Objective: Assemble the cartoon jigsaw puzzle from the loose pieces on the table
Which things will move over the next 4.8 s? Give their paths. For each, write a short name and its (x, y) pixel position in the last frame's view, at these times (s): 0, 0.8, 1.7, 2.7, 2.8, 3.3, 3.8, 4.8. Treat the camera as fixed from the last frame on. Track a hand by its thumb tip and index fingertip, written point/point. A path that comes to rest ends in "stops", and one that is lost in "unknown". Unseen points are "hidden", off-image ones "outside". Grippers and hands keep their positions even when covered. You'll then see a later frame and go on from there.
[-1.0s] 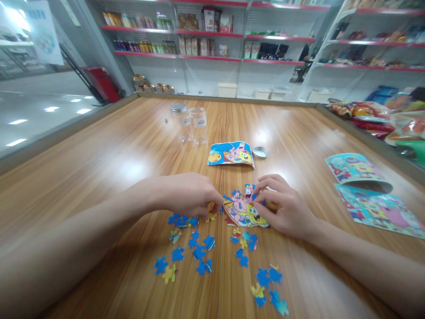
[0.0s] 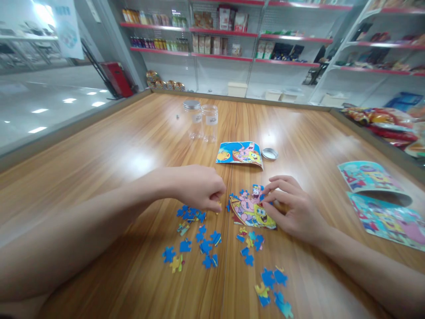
yellow puzzle piece with blue edge: (262, 291) (262, 291) (262, 291) hidden hidden (250, 270) (251, 260) (251, 261)
left hand: (217, 211)/(208, 205) (215, 253)/(201, 233) (219, 253)/(214, 253) (219, 250)/(215, 262) (219, 253)/(215, 263) (208, 178)/(207, 179) (210, 188)/(210, 193) (213, 194)/(209, 193)
right hand: (266, 203)/(265, 207) (266, 205)/(265, 207) (267, 209)/(268, 214) (262, 311)/(278, 301) (259, 306)/(274, 297) (260, 285)/(255, 279) (260, 250)/(251, 245) (264, 218)/(259, 216)

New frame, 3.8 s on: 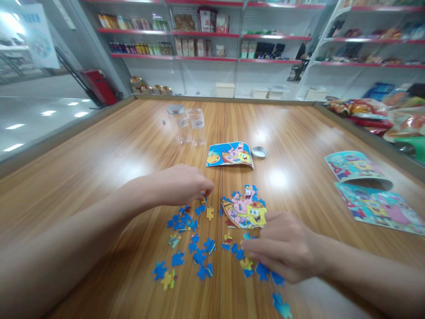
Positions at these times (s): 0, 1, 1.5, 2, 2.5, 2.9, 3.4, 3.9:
blue and orange striped puzzle piece: (203, 200) (210, 200) (211, 200) (212, 200) (212, 201) (212, 200) stops
left hand: (201, 193)/(201, 198) (205, 199)/(201, 198) (206, 200)/(201, 198) (205, 201)/(204, 199) (207, 201)/(204, 199) (208, 201)/(204, 198) (208, 200)/(203, 198) (201, 186)/(200, 191)
right hand: (255, 252)/(245, 249) (257, 219)/(252, 217) (258, 218)/(254, 218) (258, 218)/(253, 218) (259, 218)/(253, 217) (258, 218)/(254, 218) (258, 218)/(254, 219) (258, 218)/(256, 221)

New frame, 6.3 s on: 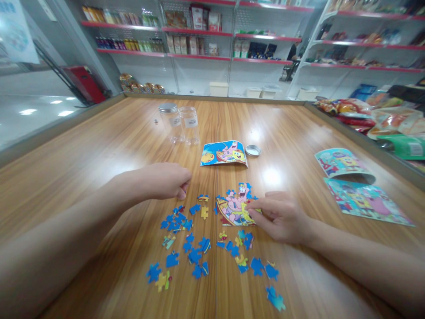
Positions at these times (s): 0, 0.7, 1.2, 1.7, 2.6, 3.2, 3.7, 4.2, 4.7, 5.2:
blue and pink puzzle piece: (248, 240) (248, 240) (248, 240) (248, 240) (248, 240) (247, 242) (247, 240) (246, 238) (247, 237) (252, 218)
blue and orange striped puzzle piece: (203, 198) (219, 199) (216, 200) hidden hidden hidden hidden hidden hidden hidden
left hand: (180, 194)/(180, 194) (209, 204)/(215, 212) (213, 204)/(204, 210) (219, 205)/(221, 208) (224, 211)/(225, 213) (223, 212)/(226, 214) (223, 211)/(226, 215) (222, 212)/(227, 215) (222, 212)/(227, 215) (225, 209)/(219, 210)
right hand: (252, 212)/(248, 212) (253, 205)/(258, 213) (254, 212)/(261, 218) (252, 211)/(259, 218) (253, 208)/(261, 215) (253, 244)/(253, 245) (251, 242)/(247, 240) (253, 238)/(244, 235) (254, 241)/(248, 235) (253, 221)/(257, 220)

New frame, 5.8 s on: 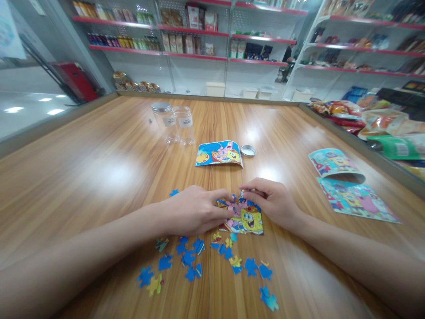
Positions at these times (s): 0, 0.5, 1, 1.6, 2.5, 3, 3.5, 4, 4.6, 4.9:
right hand: (245, 194)/(239, 190) (243, 197)/(239, 198) (247, 196)/(236, 196) (243, 197)/(238, 196) (244, 198)/(237, 196) (250, 193)/(237, 192) (250, 196)/(236, 197) (250, 195)/(237, 193) (251, 189)/(248, 186) (248, 184)/(247, 182)

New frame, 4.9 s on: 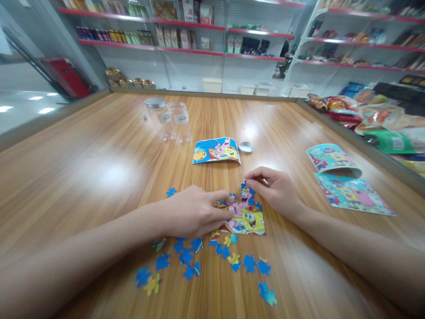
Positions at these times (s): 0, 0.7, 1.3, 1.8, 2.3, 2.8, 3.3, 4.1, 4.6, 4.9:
blue and pink puzzle piece: (244, 184) (239, 193) (237, 195) (237, 197) (235, 199) (241, 190) (239, 197) stops
right hand: (246, 181)/(245, 179) (244, 189)/(242, 187) (242, 192)/(239, 189) (239, 197)/(237, 195) (240, 203)/(237, 204) (243, 191)/(240, 183) (241, 192)/(240, 193) stops

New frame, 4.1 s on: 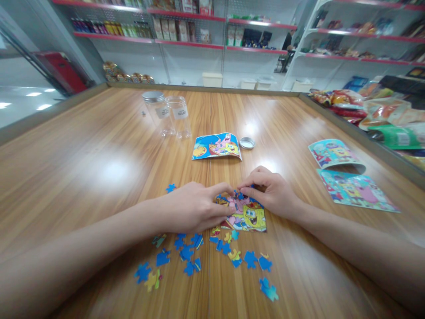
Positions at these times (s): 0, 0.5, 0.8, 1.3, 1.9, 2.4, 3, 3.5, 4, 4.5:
right hand: (243, 189)/(240, 190) (242, 191)/(237, 190) (241, 190)/(239, 190) (243, 200)/(239, 190) (243, 202)/(244, 203) (238, 205)/(238, 204) (241, 201)/(234, 199) (246, 186)/(241, 185) (244, 189)/(239, 188) (241, 191)/(238, 191)

